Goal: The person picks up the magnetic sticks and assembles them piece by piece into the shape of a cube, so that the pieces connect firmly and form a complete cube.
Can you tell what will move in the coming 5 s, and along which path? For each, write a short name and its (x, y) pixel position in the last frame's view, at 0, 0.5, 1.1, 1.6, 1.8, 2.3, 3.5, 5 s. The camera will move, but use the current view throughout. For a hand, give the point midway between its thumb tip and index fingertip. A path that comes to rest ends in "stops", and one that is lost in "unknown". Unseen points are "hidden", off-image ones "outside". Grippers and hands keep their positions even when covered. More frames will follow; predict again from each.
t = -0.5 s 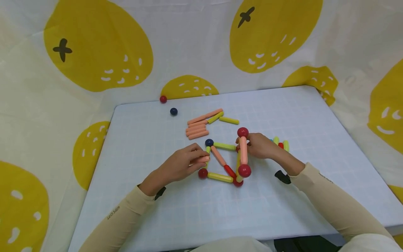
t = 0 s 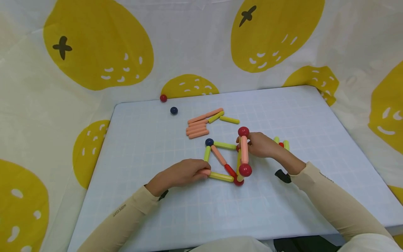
long pink magnetic stick: (204, 172) (212, 169) (223, 170) (228, 171) (229, 171) (228, 170) (225, 169) (223, 170)
dark blue magnetic ball: (174, 111) (174, 111) (174, 111) (174, 111) (174, 111) (174, 111) (174, 111) (202, 166)
left hand: (208, 178) (217, 175) (226, 176) (230, 177) (230, 176) (230, 175) (171, 115) (205, 171)
right hand: (239, 147) (237, 148) (237, 149) (237, 149) (237, 149) (252, 136) (235, 175) (233, 175)

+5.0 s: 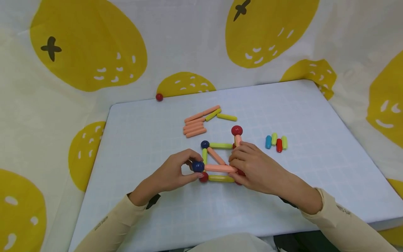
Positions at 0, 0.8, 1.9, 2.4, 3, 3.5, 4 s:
long pink magnetic stick: (220, 169) (222, 169) (221, 168) (221, 169) (222, 169) (224, 168) (228, 158)
dark blue magnetic ball: (198, 167) (199, 168) (199, 167) (198, 169) (199, 169) (200, 167) (206, 160)
long pink magnetic stick: (196, 133) (198, 133) (192, 165) (199, 176) (201, 175) (203, 175) (208, 169)
left hand: (202, 171) (195, 140) (198, 173) (203, 178) (205, 174) (206, 173) (212, 166)
right hand: (230, 174) (227, 175) (225, 174) (225, 174) (231, 170) (246, 181) (244, 170)

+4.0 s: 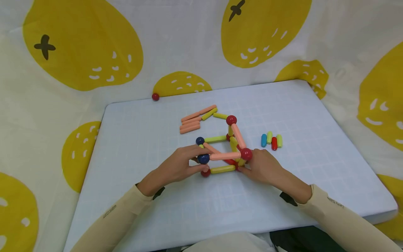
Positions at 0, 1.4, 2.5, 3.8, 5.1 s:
partial magnetic cube frame: (222, 150) (223, 149) (225, 148) (222, 147) (215, 136)
long pink magnetic stick: (225, 156) (226, 154) (226, 154) (222, 153) (214, 141)
dark blue magnetic ball: (203, 158) (204, 157) (205, 158) (202, 155) (195, 143)
long pink magnetic stick: (205, 167) (208, 166) hidden hidden (199, 153)
short blue magnetic stick: (264, 140) (257, 151) (215, 162) (214, 159) (206, 147)
long yellow magnetic stick: (222, 116) (222, 116) (222, 116) (222, 116) (240, 126)
left hand: (209, 164) (208, 161) (216, 162) (210, 158) (203, 145)
right hand: (240, 168) (257, 157) (217, 166) (236, 164) (242, 130)

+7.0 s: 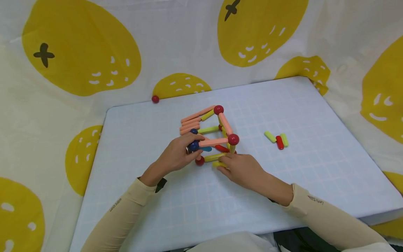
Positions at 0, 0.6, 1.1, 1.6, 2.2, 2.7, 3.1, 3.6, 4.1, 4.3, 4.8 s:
partial magnetic cube frame: (215, 137) (214, 137) (215, 137) (215, 137) (215, 138) (216, 138) (221, 142) (225, 144) (224, 147) stops
long pink magnetic stick: (213, 142) (213, 143) (215, 143) (215, 142) (216, 142) (218, 143) (232, 146) (241, 144) (243, 142) stops
dark blue magnetic ball: (193, 146) (193, 147) (195, 147) (196, 147) (195, 146) (199, 148) (218, 156) (229, 158) (244, 159) (248, 159) (248, 159)
long pink magnetic stick: (198, 156) (198, 157) hidden hidden (197, 156) (201, 157) (218, 165) (228, 166) (239, 167) stops
short blue magnetic stick: (206, 149) (206, 149) (207, 149) (207, 150) (206, 150) (209, 150) (227, 155) (233, 154) (239, 152) stops
long yellow magnetic stick: (220, 165) (216, 152) (217, 151) (218, 152) (220, 153) (223, 152) (235, 152) (236, 149) (237, 147) stops
left hand: (202, 148) (203, 148) (204, 149) (204, 149) (197, 153) (200, 166) (216, 177) (204, 152) (205, 172) (207, 177) (190, 149)
right hand: (220, 169) (218, 156) (216, 152) (218, 161) (228, 127) (229, 126) (235, 127) (236, 127) (227, 126) stops

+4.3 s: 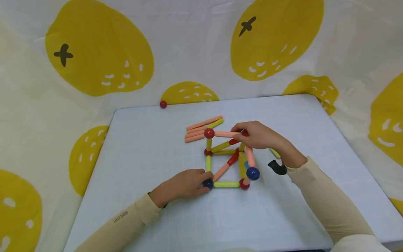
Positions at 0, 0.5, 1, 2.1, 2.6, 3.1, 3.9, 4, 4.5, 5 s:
long pink magnetic stick: (250, 156) (251, 157) (251, 157) (251, 157) (250, 157) (250, 148) stops
long pink magnetic stick: (195, 139) (195, 139) (196, 138) (230, 175) stops
left hand: (210, 188) (194, 158) (188, 144) (224, 179) (226, 180) (225, 179) (164, 111) (163, 109) (163, 108) (165, 114)
right hand: (232, 138) (232, 139) (233, 138) (232, 139) (232, 138) (240, 182) stops

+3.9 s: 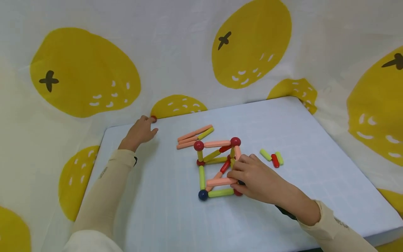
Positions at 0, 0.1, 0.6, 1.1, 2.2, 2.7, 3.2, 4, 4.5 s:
red magnetic ball: (154, 119) (154, 119) (154, 118) (157, 125) (199, 184) stops
long pink magnetic stick: (186, 146) (186, 146) (186, 146) (186, 146) (186, 146) (186, 146) (188, 144) (188, 172) (200, 192)
left hand: (154, 125) (153, 124) (153, 122) (155, 129) (205, 187) (205, 185) (186, 150) (189, 177) (202, 195)
right hand: (231, 187) (232, 187) (231, 187) (230, 187) (229, 187) (222, 188) stops

